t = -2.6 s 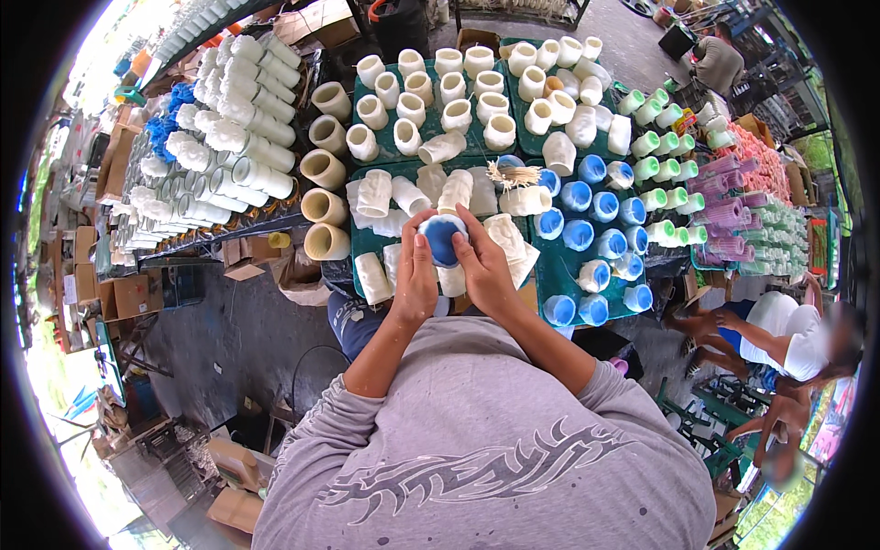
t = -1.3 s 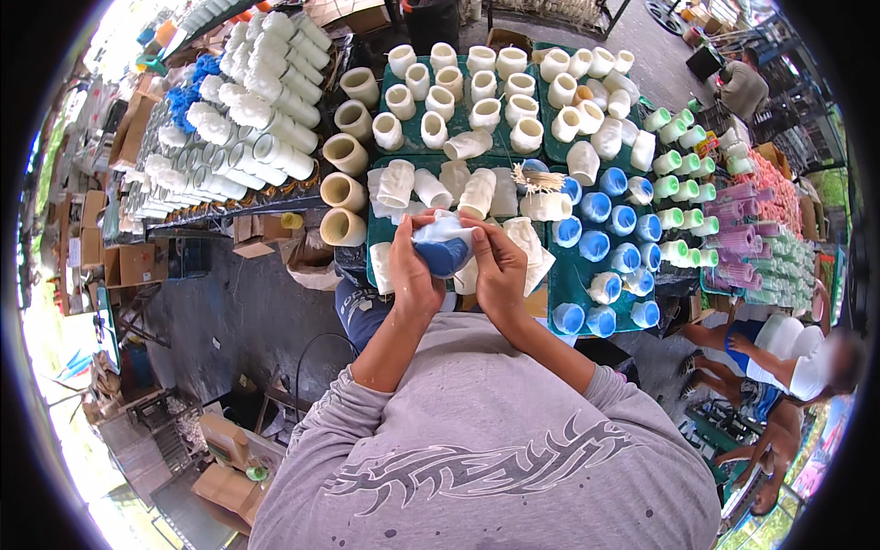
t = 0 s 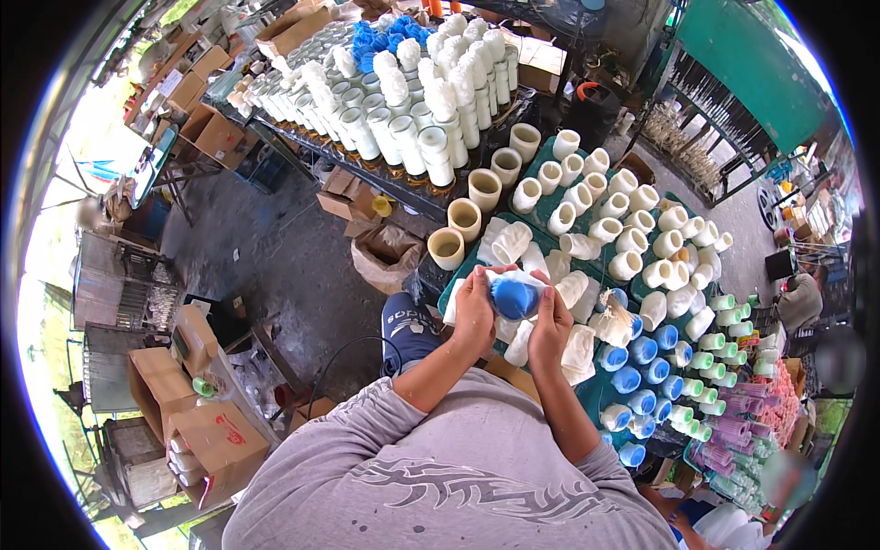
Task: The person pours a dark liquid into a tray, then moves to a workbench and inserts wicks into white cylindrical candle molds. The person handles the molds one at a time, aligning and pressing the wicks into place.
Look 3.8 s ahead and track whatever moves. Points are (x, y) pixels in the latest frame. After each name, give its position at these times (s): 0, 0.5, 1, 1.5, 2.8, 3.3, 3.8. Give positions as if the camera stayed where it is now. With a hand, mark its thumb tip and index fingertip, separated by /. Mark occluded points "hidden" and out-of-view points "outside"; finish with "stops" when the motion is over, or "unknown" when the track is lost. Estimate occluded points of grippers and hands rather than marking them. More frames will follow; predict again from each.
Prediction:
blue basket-shaped figurine candle: (513, 297) (499, 318) (501, 288) (514, 289) (483, 274) (472, 282) (442, 298)
white flexible candle mold: (509, 279) (510, 288) (526, 278) (553, 287) (618, 294) (587, 327) (571, 328)
left hand: (473, 266)/(501, 269) (481, 264)/(511, 270) (484, 261)/(508, 257) (488, 258)/(517, 263) (464, 244)/(488, 249) (456, 251)/(497, 262) (430, 279)/(470, 276)
right hand: (546, 289)/(533, 275) (547, 280)/(529, 273) (549, 284)/(565, 260) (539, 291)/(557, 259) (615, 290)/(628, 269) (603, 320)/(590, 312) (572, 320)/(581, 316)

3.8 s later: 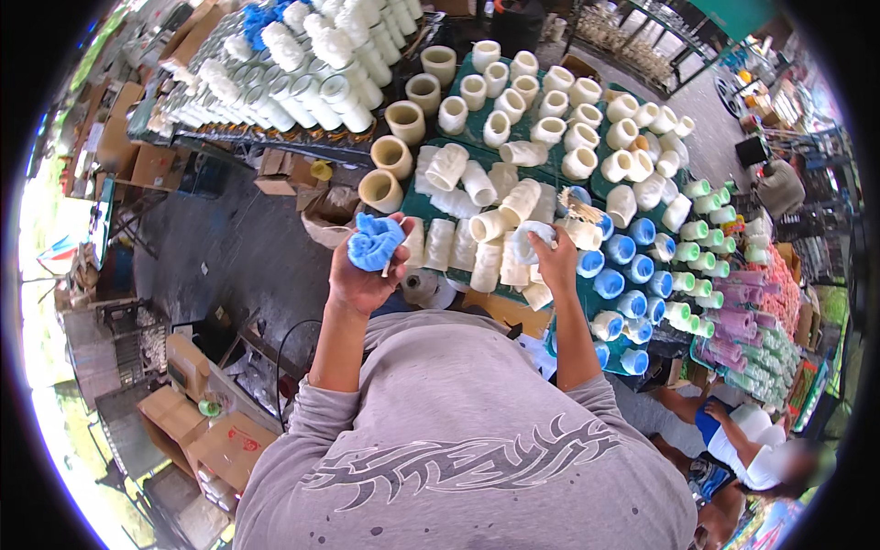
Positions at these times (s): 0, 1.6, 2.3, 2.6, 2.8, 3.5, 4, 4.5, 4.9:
blue basket-shaped figurine candle: (374, 243) (245, 213) (194, 220) (191, 204) (195, 188) (197, 162) (197, 152) (227, 142) (224, 138)
blue basket-shaped figurine candle: hidden (215, 53) (264, 40) (263, 35) (240, 29) (212, 142) (212, 140) (223, 131) (229, 123)
left hand: (357, 227)/(398, 212) (227, 202)/(251, 189) (179, 221)/(200, 207) (178, 206)/(199, 195) (179, 193)/(202, 178) (174, 165)/(214, 141) (168, 161)/(223, 122) (208, 136)/(240, 125) (205, 135)/(240, 123)
right hand: (531, 232)/(542, 226) (298, 68)/(304, 44) (277, 53)/(290, 27) (278, 44)/(288, 22) (256, 35)/(268, 13) (231, 125)/(235, 135) (226, 125)/(247, 117) (258, 103)/(241, 114) (244, 110)/(252, 108)

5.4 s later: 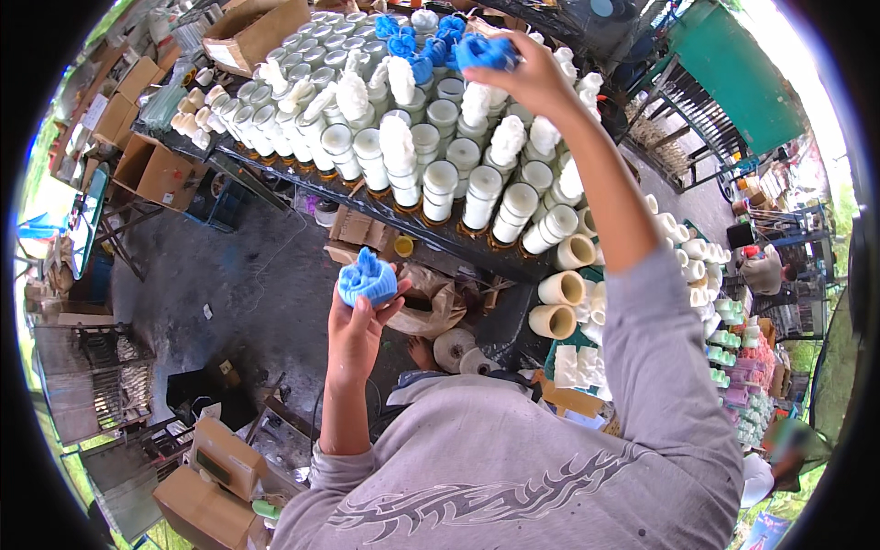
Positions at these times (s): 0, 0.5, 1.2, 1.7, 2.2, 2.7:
blue basket-shaped figurine candle: (367, 280) (301, 320) (379, 286) (475, 237) (524, 191) (518, 186)
blue basket-shaped figurine candle: (485, 54) (460, 85) (460, 82) (467, 79) stops
left hand: (365, 294)/(370, 263) (312, 332)/(291, 303) (396, 306)/(367, 267) (487, 262)/(466, 216) (531, 213)/(520, 171) (523, 206)/(513, 161)
right hand: (470, 80)/(496, 46) (453, 97)/(467, 78) (456, 88)/(465, 72) (590, 167)/(602, 142) (614, 408)/(614, 406) (608, 417)/(607, 415)

